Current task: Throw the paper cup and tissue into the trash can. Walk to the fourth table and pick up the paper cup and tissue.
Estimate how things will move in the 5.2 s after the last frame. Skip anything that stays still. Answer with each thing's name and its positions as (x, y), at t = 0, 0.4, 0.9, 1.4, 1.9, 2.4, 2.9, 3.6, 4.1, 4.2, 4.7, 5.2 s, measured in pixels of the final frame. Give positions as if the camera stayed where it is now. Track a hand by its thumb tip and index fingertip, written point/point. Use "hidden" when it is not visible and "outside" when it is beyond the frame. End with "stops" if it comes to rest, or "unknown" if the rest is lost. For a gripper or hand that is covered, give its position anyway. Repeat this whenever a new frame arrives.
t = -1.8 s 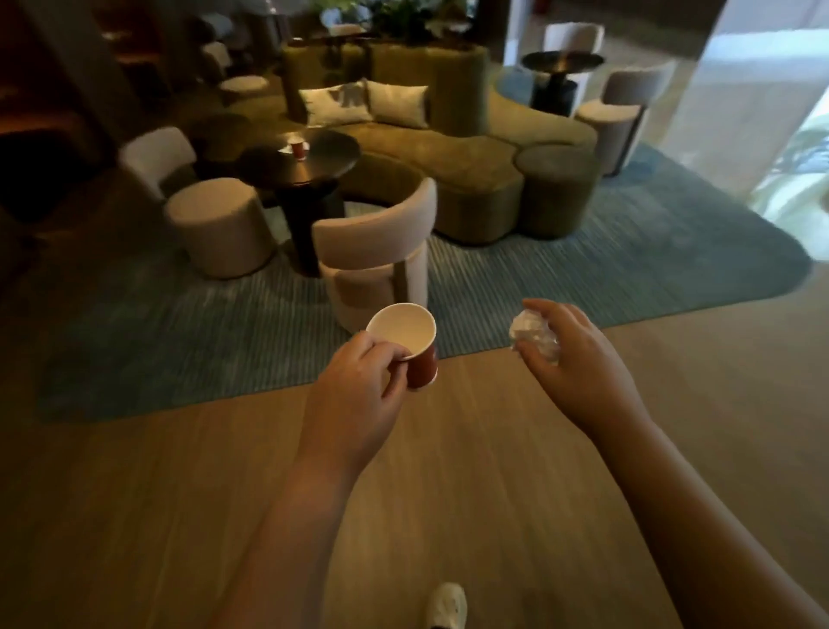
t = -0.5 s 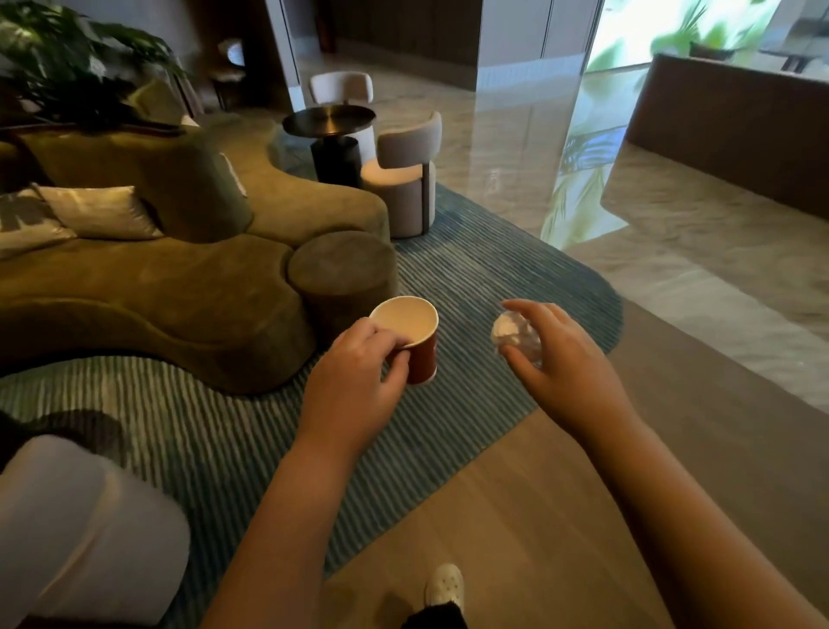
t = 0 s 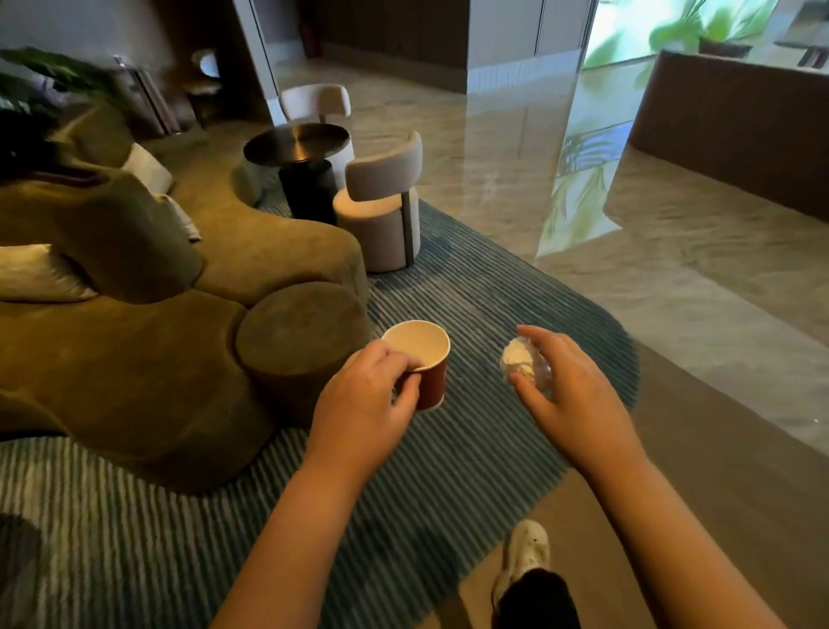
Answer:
red paper cup: (420, 362) (483, 192) (455, 126) (464, 78) (446, 59) (405, 63) (384, 91) (377, 148) hidden hidden hidden hidden
crumpled white tissue: (522, 362) (546, 189) (496, 118) (499, 76) (470, 59) (430, 60) (396, 91) (384, 147) hidden hidden hidden hidden
left hand: (416, 381)/(419, 366) (483, 202)/(485, 196) (457, 131)/(456, 127) (464, 83)/(465, 80) (447, 64)/(447, 62) (407, 67)/(406, 65) (386, 92)/(386, 93) (381, 149)/(380, 150) (374, 133)/(363, 133) (370, 121)/(359, 119) (366, 45)/(353, 39) (458, 13)/(454, 7)
right hand: (509, 374)/(515, 327) (537, 193)/(539, 175) (491, 120)/(489, 108) (494, 80)/(493, 70) (468, 61)/(465, 54) (427, 60)/(423, 57) (396, 92)/(391, 91) (384, 146)/(382, 147) (374, 134)/(370, 133) (369, 124)/(364, 121) (361, 47)/(350, 40) (440, 19)/(430, 19)

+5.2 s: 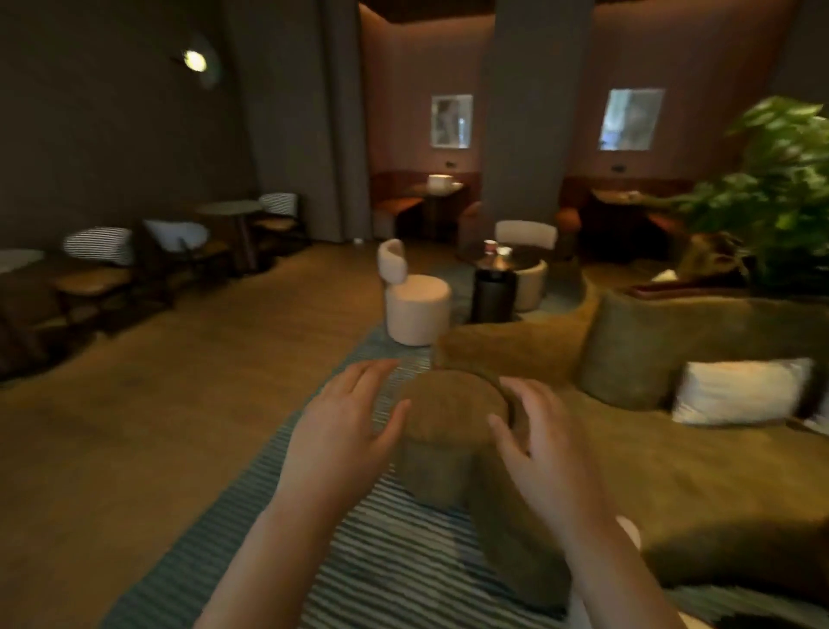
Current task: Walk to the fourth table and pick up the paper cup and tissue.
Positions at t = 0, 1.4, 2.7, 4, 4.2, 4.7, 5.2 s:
red paper cup: (490, 248) (490, 248) (490, 248) (490, 248) (492, 246) (491, 251) (474, 227)
crumpled white tissue: (504, 252) (504, 252) (504, 252) (504, 252) (505, 249) (502, 256) (489, 222)
left hand: (412, 402)/(401, 354) (309, 247)/(300, 235) (415, 207)/(416, 202) (489, 235)/(491, 233) (490, 241)/(492, 239) (488, 243)/(490, 245) (470, 222)/(472, 221)
right hand: (490, 413)/(493, 373) (336, 251)/(348, 240) (435, 214)/(445, 209) (501, 247)/(504, 244) (501, 254)/(504, 248) (502, 256)/(502, 256) (487, 223)/(490, 221)

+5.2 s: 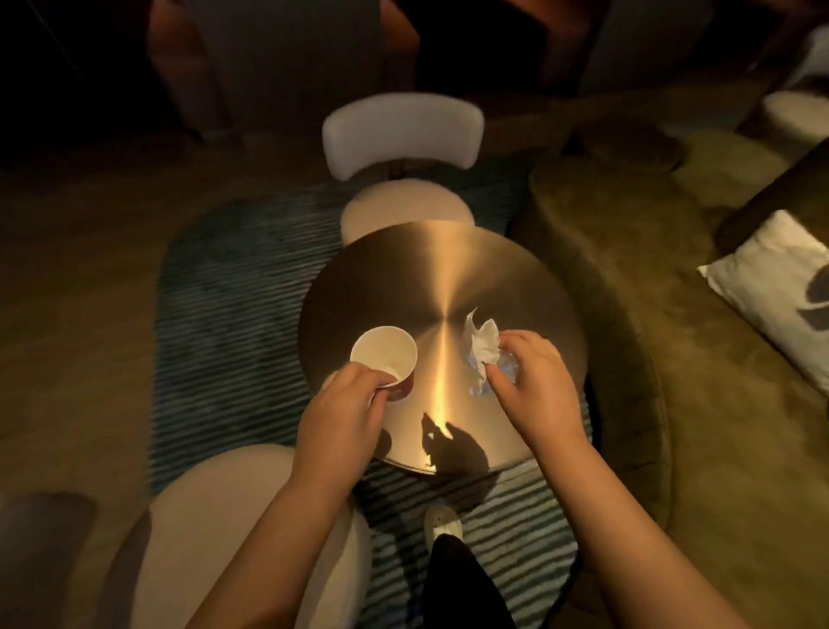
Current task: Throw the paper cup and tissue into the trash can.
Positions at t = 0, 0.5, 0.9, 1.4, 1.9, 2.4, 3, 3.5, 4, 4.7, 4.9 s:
red paper cup: (386, 361) outside hidden hidden hidden hidden hidden hidden hidden hidden hidden
crumpled white tissue: (486, 349) outside hidden hidden hidden hidden hidden hidden hidden hidden hidden
left hand: (385, 394)/(392, 380) outside unknown
right hand: (485, 362)/(489, 342) outside unknown

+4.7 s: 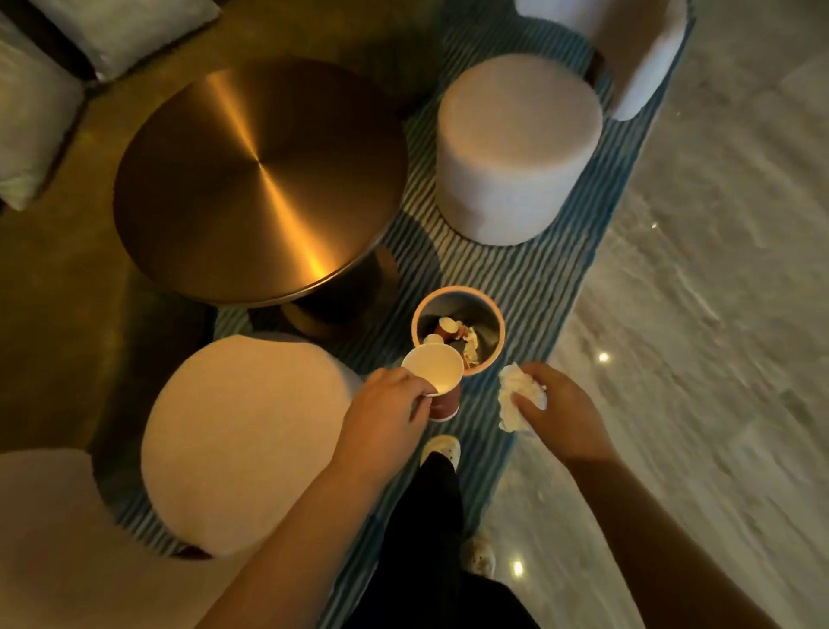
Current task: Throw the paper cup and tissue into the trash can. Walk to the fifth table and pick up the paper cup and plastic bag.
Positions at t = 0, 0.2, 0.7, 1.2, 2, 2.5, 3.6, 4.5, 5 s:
red paper cup: (435, 377) (442, 325) (447, 323) (469, 300) hidden hidden hidden hidden hidden
crumpled white tissue: (519, 396) (510, 341) (486, 324) (485, 302) hidden hidden hidden hidden hidden
left hand: (428, 395)/(433, 388) (432, 340)/(438, 333) (444, 339)/(449, 334) (471, 316)/(455, 286) outside outside outside outside outside
right hand: (512, 397)/(516, 371) (506, 343)/(506, 325) (483, 320)/(486, 310) (492, 305)/(497, 286) outside outside outside outside outside

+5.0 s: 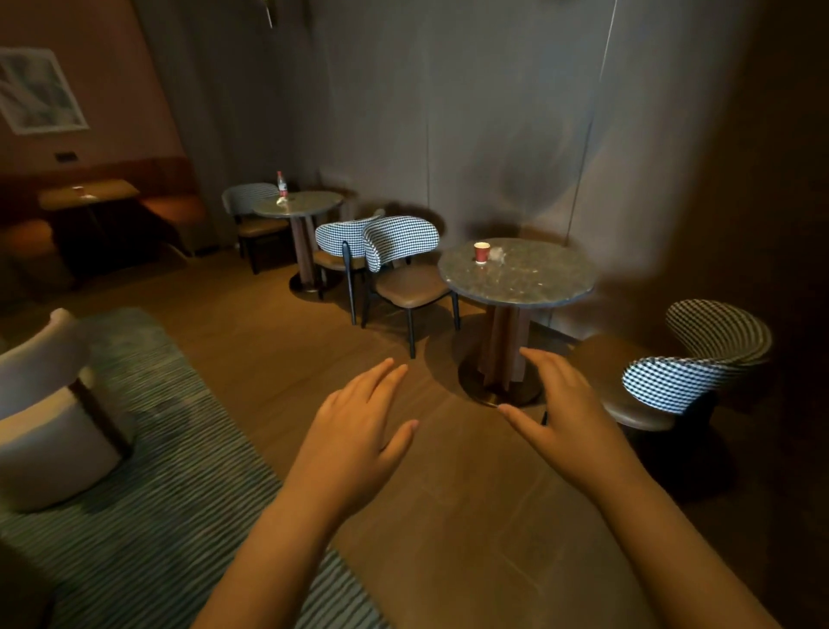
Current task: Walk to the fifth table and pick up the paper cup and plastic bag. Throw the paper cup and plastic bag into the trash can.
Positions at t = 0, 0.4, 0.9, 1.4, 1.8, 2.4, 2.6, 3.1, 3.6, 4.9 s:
red paper cup: (482, 253) (482, 253) (482, 253) (482, 253) (482, 253) (482, 252) (481, 244) (458, 224) (396, 256) outside
crumpled clear plastic bag: (497, 254) (497, 254) (497, 254) (497, 254) (497, 254) (495, 256) (496, 246) (476, 221) (411, 246) outside
left hand: (419, 417)/(404, 354) (462, 299)/(451, 270) (479, 245)/(474, 226) (472, 226)/(468, 214) (478, 229)/(479, 224) (482, 248)/(484, 250) (484, 239)/(485, 241) (466, 225)/(466, 220) (414, 260)/(407, 250) outside
right hand: (496, 403)/(516, 343) (504, 300)/(517, 269) (506, 254)/(514, 238) (493, 235)/(499, 226) (491, 244)/(496, 235) (496, 252)/(498, 251) (498, 243)/(499, 240) (480, 220)/(476, 214) (416, 245)/(408, 237) outside

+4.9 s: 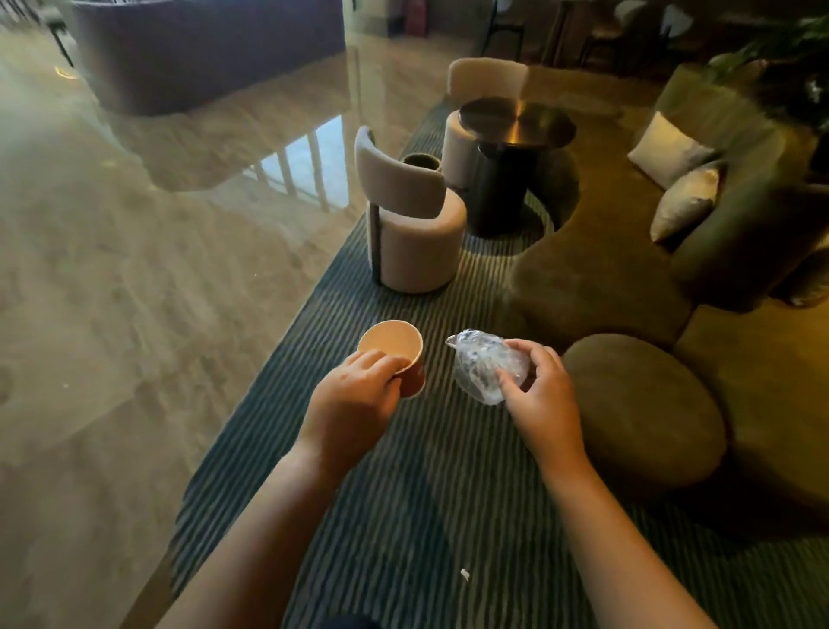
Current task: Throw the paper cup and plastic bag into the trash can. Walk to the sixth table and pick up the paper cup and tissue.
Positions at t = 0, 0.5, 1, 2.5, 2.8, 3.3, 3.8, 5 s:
red paper cup: (394, 355) (274, 172) (261, 101) (355, 33) (381, 45) (404, 77) (416, 129) hidden
crumpled clear plastic bag: (488, 364) (338, 206) (318, 139) (380, 49) (398, 54) (419, 85) (422, 137) (394, 4)
left hand: (393, 381)/(400, 367) (275, 182)/(281, 184) (262, 103)/(267, 109) (352, 32)/(354, 33) (378, 41)/(383, 44) (404, 70)/(406, 76) (413, 124)/(415, 128) outside
right hand: (498, 372)/(501, 344) (342, 205)/(342, 185) (319, 136)/(320, 122) (383, 52)/(387, 48) (402, 59)/(406, 54) (420, 88)/(426, 88) (424, 135)/(428, 138) outside

